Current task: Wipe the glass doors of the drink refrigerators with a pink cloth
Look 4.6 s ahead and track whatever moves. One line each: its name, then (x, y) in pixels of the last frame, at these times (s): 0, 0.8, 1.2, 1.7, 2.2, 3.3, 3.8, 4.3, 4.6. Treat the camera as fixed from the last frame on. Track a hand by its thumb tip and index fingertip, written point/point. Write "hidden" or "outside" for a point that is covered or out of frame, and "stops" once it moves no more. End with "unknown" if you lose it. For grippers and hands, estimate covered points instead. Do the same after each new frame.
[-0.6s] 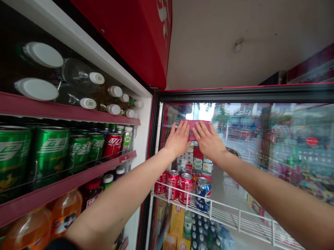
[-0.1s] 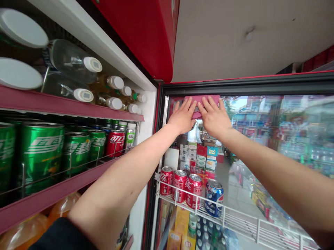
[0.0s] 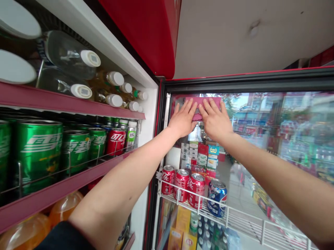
pink cloth: (201, 106) (187, 147) (185, 123) (181, 103) (178, 126) (192, 155) (216, 162) (251, 170) (283, 178)
left hand: (195, 122)/(196, 104) (186, 159)/(183, 147) (180, 132)/(180, 119) (171, 110)/(177, 100) (170, 133)/(174, 123) (190, 170)/(187, 155) (219, 179)/(211, 160) (258, 188)/(244, 167) (293, 198)/(275, 174)
right hand: (203, 118)/(200, 105) (195, 162)/(186, 150) (189, 134)/(184, 122) (180, 111)/(178, 101) (178, 135)/(175, 125) (193, 172)/(189, 159) (219, 184)/(214, 166) (254, 197)/(247, 175) (286, 206)/(276, 182)

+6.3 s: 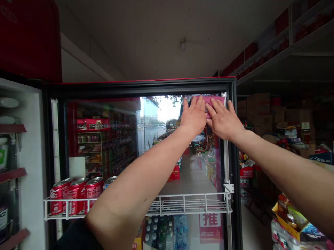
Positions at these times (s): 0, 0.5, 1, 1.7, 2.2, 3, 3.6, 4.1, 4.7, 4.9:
pink cloth: (208, 104) (209, 106) (210, 133) (207, 145) (201, 99) (169, 101) (136, 103) (103, 105) (77, 107) (71, 107)
left hand: (205, 114)/(206, 102) (205, 117)/(207, 105) (204, 145)/(207, 133) (199, 156)/(203, 146) (192, 108)/(196, 97) (160, 113)/(164, 100) (129, 117)/(131, 103) (97, 118)/(98, 105) (69, 119)/(72, 105) (65, 119)/(67, 105)
right hand: (206, 119)/(207, 105) (208, 117)/(207, 106) (210, 147)/(210, 135) (210, 161)/(205, 149) (199, 111)/(204, 94) (166, 112)/(170, 99) (132, 116)/(136, 101) (102, 119)/(104, 105) (74, 120)/(77, 106) (70, 120)/(71, 106)

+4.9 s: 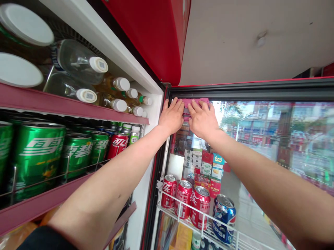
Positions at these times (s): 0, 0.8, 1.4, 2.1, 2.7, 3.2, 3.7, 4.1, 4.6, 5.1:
pink cloth: (190, 106) (184, 127) (181, 153) (185, 159) (195, 162) (185, 170) (185, 160) (186, 150) (188, 119) (201, 112)
left hand: (182, 116)/(184, 103) (175, 135)/(179, 124) (173, 157)/(176, 154) (174, 155)/(176, 147) (191, 168)/(182, 164) (175, 159)/(179, 155) (179, 162)/(182, 163) (180, 164)/(182, 150) (183, 131)/(184, 118) (198, 123)/(202, 109)
right hand: (190, 117)/(189, 104) (185, 140)/(182, 127) (185, 165)/(179, 155) (191, 154)/(192, 151) (199, 156)/(199, 149) (197, 159)/(195, 157) (190, 171)/(186, 164) (189, 167)/(186, 152) (185, 131)/(186, 118) (203, 125)/(206, 109)

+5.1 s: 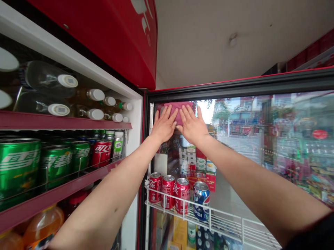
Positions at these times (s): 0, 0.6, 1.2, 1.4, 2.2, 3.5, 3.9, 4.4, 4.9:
pink cloth: (176, 112) (226, 112) (171, 108) (166, 107) (167, 149) (254, 165) (187, 148) (171, 146) (231, 147)
left hand: (175, 123)/(177, 110) (220, 122)/(222, 111) (167, 118)/(171, 108) (161, 119)/(164, 108) (163, 161)/(165, 150) (246, 178)/(249, 165) (179, 160)/(185, 149) (166, 159)/(170, 146) (221, 161)/(227, 145)
right hand: (178, 124)/(180, 110) (227, 123)/(226, 109) (174, 118)/(173, 107) (165, 118)/(164, 107) (167, 163)/(166, 151) (255, 182)/(252, 165) (193, 163)/(187, 148) (170, 163)/(170, 146) (229, 164)/(230, 145)

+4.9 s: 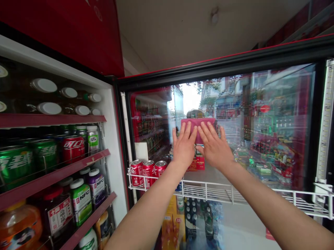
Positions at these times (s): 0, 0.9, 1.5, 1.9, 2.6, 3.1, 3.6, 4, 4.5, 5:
pink cloth: (199, 129) (193, 118) (140, 122) (156, 116) (193, 108) (146, 100) (150, 99) (185, 91) (240, 82) (291, 75)
left hand: (191, 142)/(196, 128) (181, 131)/(188, 118) (133, 135)/(136, 123) (152, 129)/(154, 116) (183, 120)/(190, 107) (143, 113)/(146, 100) (150, 113)/(151, 99) (181, 105)/(183, 91) (233, 97)/(238, 81) (281, 91)/(287, 74)
right hand: (197, 144)/(197, 128) (185, 132)/(190, 116) (135, 139)/(136, 122) (154, 131)/(154, 114) (187, 122)/(192, 106) (144, 114)/(145, 99) (151, 113)/(151, 97) (184, 106)/(183, 90) (239, 98)/(239, 79) (288, 89)/(288, 72)

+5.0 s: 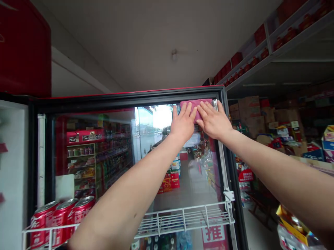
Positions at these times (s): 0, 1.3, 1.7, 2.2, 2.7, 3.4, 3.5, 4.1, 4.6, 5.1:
pink cloth: (197, 110) (204, 167) (187, 129) (179, 131) (182, 170) (164, 120) (162, 114) (161, 147) (159, 159) (122, 166)
left hand: (192, 121)/(195, 108) (198, 182)/(201, 170) (177, 142)/(184, 130) (168, 143)/(177, 130) (170, 184)/(179, 171) (153, 130)/(162, 119) (152, 124)/(160, 113) (147, 159)/(157, 147) (145, 174)/(152, 162) (87, 203)/(84, 182)
right hand: (196, 120)/(197, 107) (209, 181)/(203, 169) (191, 139)/(185, 127) (182, 142)/(177, 127) (187, 182)/(181, 171) (169, 129)/(164, 118) (166, 122)/(163, 112) (163, 158)/(159, 146) (159, 171)/(145, 161) (115, 185)/(102, 172)

